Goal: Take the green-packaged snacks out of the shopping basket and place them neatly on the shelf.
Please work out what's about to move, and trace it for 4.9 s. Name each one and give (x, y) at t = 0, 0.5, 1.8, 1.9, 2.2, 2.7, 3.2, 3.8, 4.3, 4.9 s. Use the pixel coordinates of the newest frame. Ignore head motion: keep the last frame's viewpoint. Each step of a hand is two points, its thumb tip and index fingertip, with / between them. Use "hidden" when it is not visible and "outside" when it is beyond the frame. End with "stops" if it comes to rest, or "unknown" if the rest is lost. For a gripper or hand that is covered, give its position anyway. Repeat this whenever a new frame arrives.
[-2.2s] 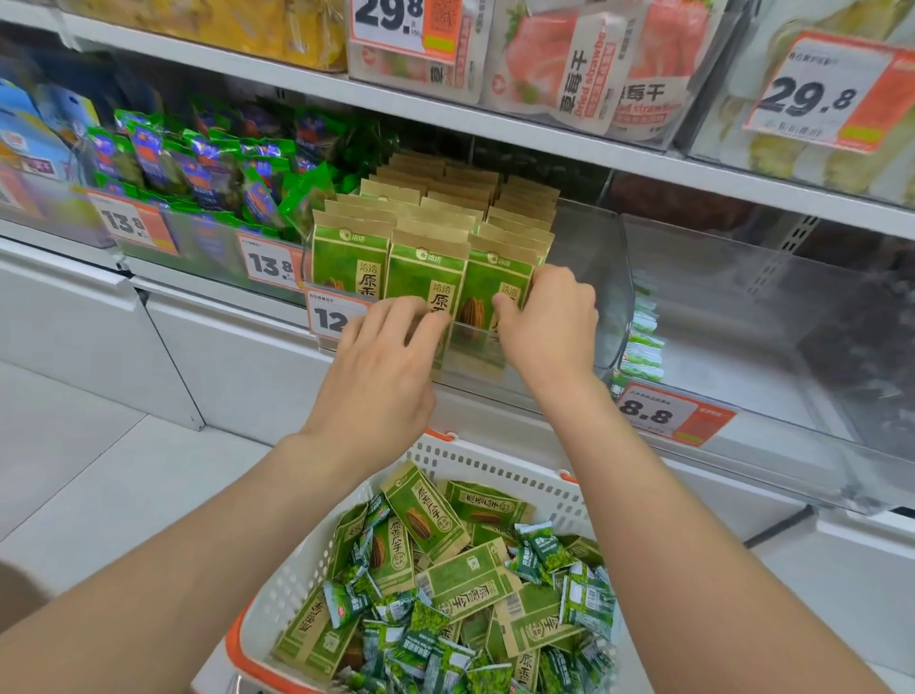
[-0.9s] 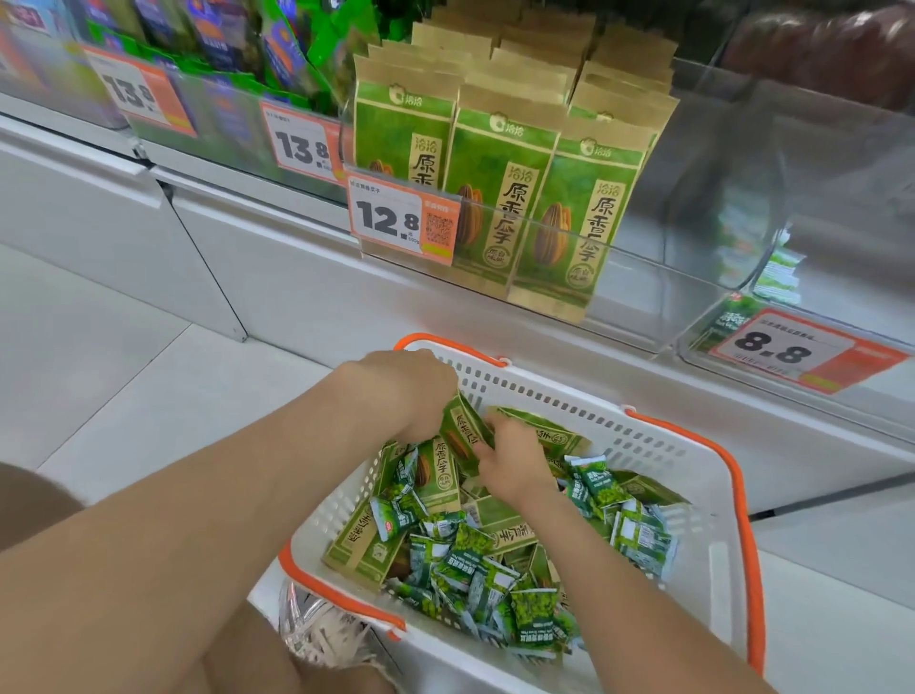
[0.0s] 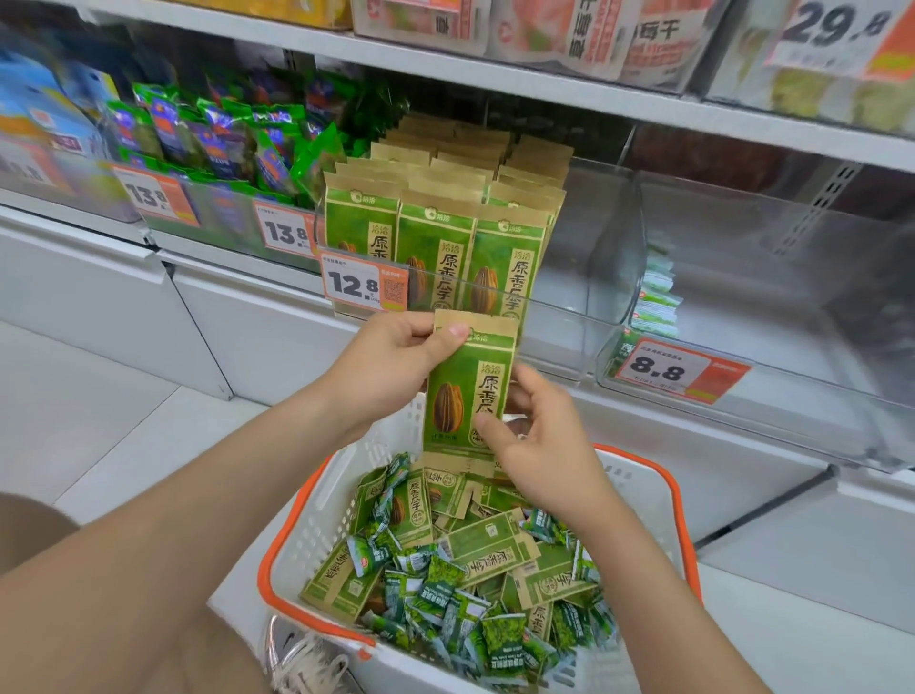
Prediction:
green and tan sunflower seed bag: (469, 392) (533, 231) (504, 271) stops
small green pea packet: hidden hidden hidden hidden hidden hidden (581, 430) (706, 291) (653, 330) (645, 333)
left hand: (460, 327)/(479, 336) (441, 320)/(455, 283) (478, 371)/(472, 364) (477, 422)/(468, 422) (429, 569)/(422, 581) (463, 531)/(446, 543) (568, 388)/(565, 400) (637, 253)/(672, 227) (645, 263)/(672, 246) (625, 269)/(659, 245)
right hand: (479, 412)/(475, 365) (535, 250)/(552, 224) (553, 266)/(551, 244) (553, 330)/(530, 331) (514, 549)/(490, 546) (492, 593)/(495, 586) (607, 420)/(621, 404) (701, 282)/(729, 294) (671, 344)/(668, 334) (662, 354)/(671, 347)

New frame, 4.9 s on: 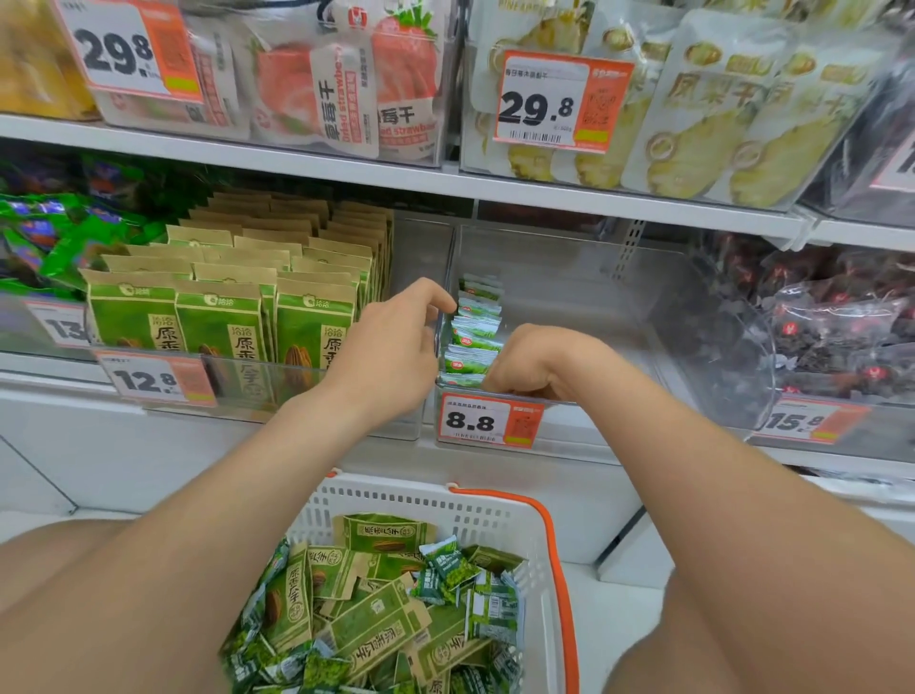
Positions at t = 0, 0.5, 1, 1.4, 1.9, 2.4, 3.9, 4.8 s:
small green pea packet: hidden (461, 574) (461, 574) (464, 562) (495, 564) (524, 499) (532, 314) (509, 313)
left hand: (418, 331)/(449, 304) (449, 508)/(440, 503) (423, 593)/(427, 583) (443, 618)/(463, 567) (467, 564)/(473, 546) (493, 467)/(498, 467) (472, 294)/(479, 290) (470, 305)/(467, 308)
right hand: (482, 403)/(495, 393) (484, 467)/(502, 477) (505, 549)/(507, 552) (494, 537)/(505, 540) (506, 526)/(496, 523) (504, 506)/(497, 453) (546, 308)/(556, 295) (530, 311)/(520, 311)

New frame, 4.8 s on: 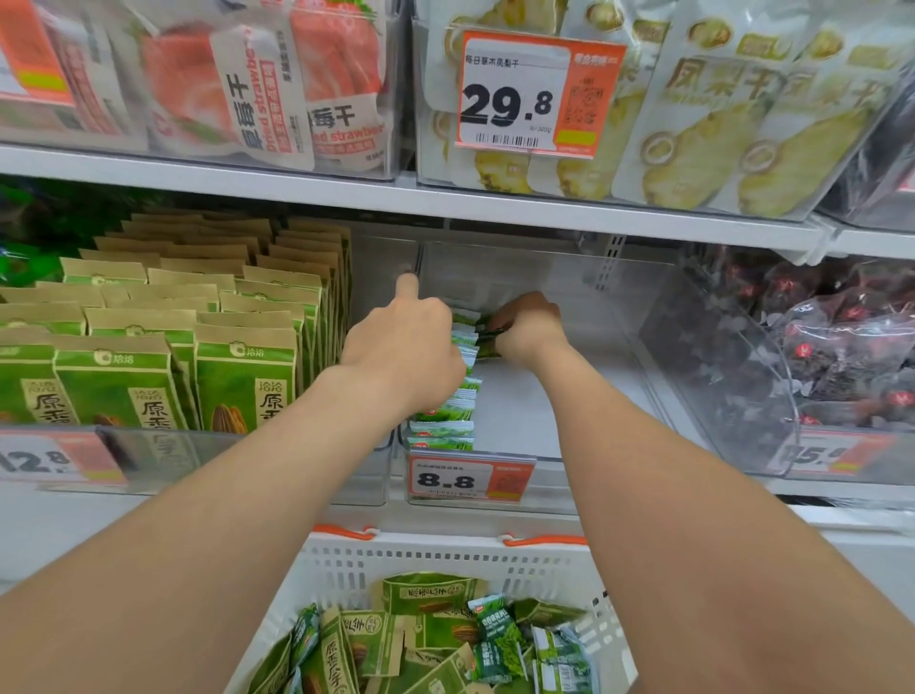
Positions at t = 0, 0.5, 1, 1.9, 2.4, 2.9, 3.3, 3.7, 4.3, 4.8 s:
small green pea packet: hidden hidden outside (537, 654) (493, 653) (462, 581) (495, 408) (514, 358) (489, 355) (486, 342)
left hand: (440, 338)/(437, 341) (435, 352)/(441, 353) (465, 606)/(445, 613) (443, 634)/(446, 646) (459, 627)/(459, 624) (449, 658)/(441, 555) (480, 413)/(494, 390) (452, 369)/(458, 333) (432, 375)/(423, 372) (428, 377)/(424, 377)
right hand: (510, 334)/(500, 333) (515, 359)/(495, 331) (546, 553)/(557, 566) outside/(527, 641) outside/(506, 674) (454, 509)/(442, 551) (510, 400)/(502, 439) (504, 346)/(552, 389) (499, 338)/(511, 340) (483, 339)/(492, 335)

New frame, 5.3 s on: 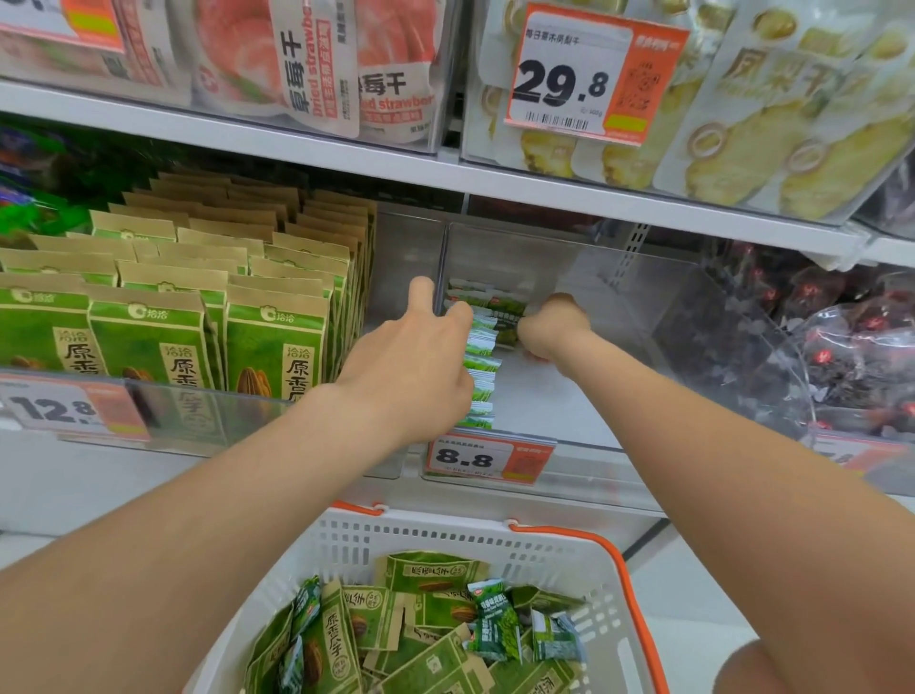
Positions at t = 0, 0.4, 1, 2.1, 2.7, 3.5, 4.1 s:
small green pea packet: hidden (500, 641) (500, 641) (479, 622) (496, 459) (550, 336) (506, 318)
left hand: (457, 361)/(456, 332) (526, 436)/(493, 457) (453, 683)/(425, 687) (476, 590)/(482, 584) (504, 403)/(432, 445) (454, 357)/(457, 316) (443, 380)/(447, 371)
right hand: (532, 325)/(539, 328) (532, 365)/(520, 370) (546, 614)/(524, 601) (493, 583)/(508, 617) (516, 416)/(490, 467) (541, 326)/(544, 335) (498, 321)/(530, 308)

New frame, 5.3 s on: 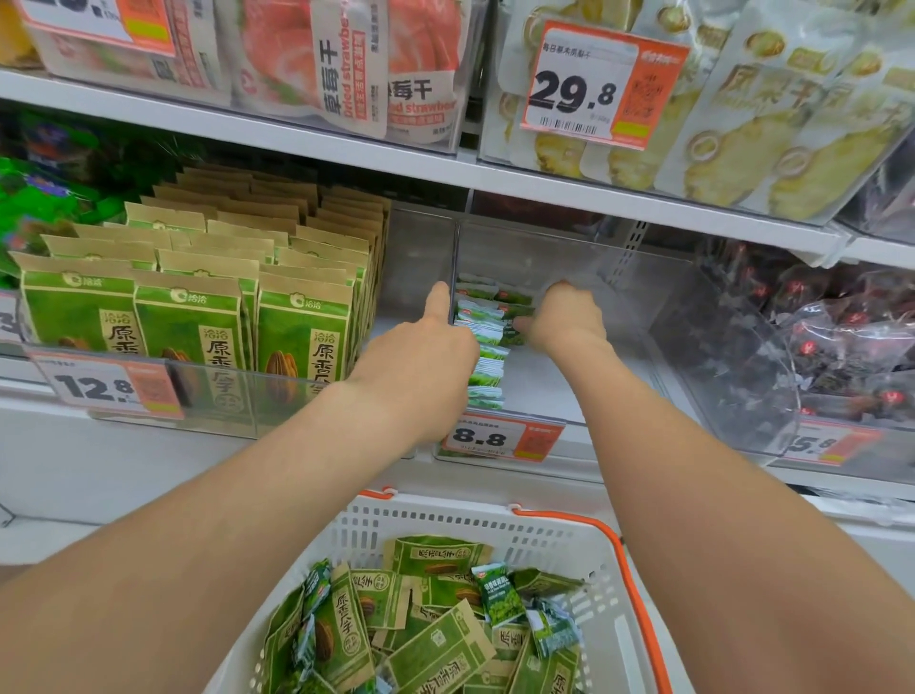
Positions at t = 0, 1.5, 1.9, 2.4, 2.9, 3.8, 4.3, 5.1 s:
small green pea packet: (552, 627) (501, 586) (521, 477) (555, 359) (531, 343) (518, 340) stops
small green pea packet: (497, 594) (497, 594) (497, 594) (497, 594) (497, 594) (497, 594) (492, 594) (472, 552)
left hand: (435, 369)/(448, 380) (496, 570)/(488, 562) (515, 546)/(505, 512) (548, 392)/(503, 374) (487, 364)/(464, 319) (529, 410)/(490, 419) (457, 599)/(439, 587) (448, 542)/(442, 537)
right hand: (522, 322)/(550, 313) (496, 596)/(492, 604) (485, 486)/(503, 471) (572, 372)/(558, 364) (540, 346)/(558, 344) (585, 365)/(555, 346) (523, 621)/(498, 593) (459, 548)/(470, 539)

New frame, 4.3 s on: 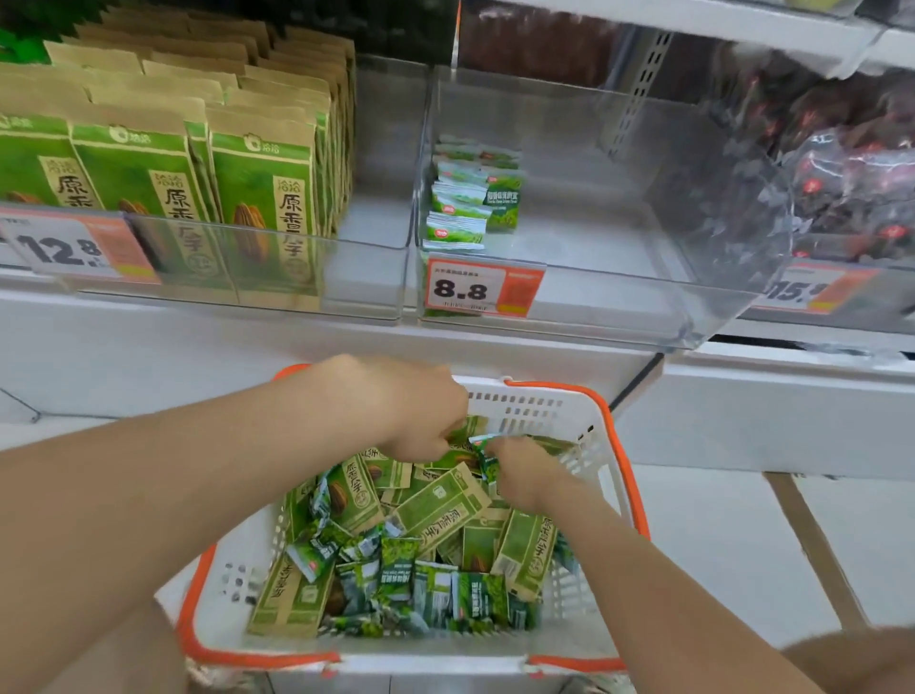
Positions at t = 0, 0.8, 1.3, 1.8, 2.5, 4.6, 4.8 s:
small green pea packet: (486, 455) (461, 411) (512, 370) (477, 275) (515, 187) (504, 210) (504, 210)
small green pea packet: hidden (494, 465) (494, 465) (494, 465) (494, 465) (486, 457) (478, 429)
left hand: (444, 439)/(429, 433) (435, 393)/(430, 392) (479, 339)/(490, 334) (469, 203)/(459, 237) (471, 243)/(446, 157) (438, 446)/(438, 441) (433, 445)/(416, 439)
right hand: (513, 473)/(491, 454) (450, 410)/(462, 406) (495, 356)/(480, 358) (478, 260)/(473, 259) (521, 179)/(546, 185) (483, 470)/(487, 477) (473, 434)/(480, 421)

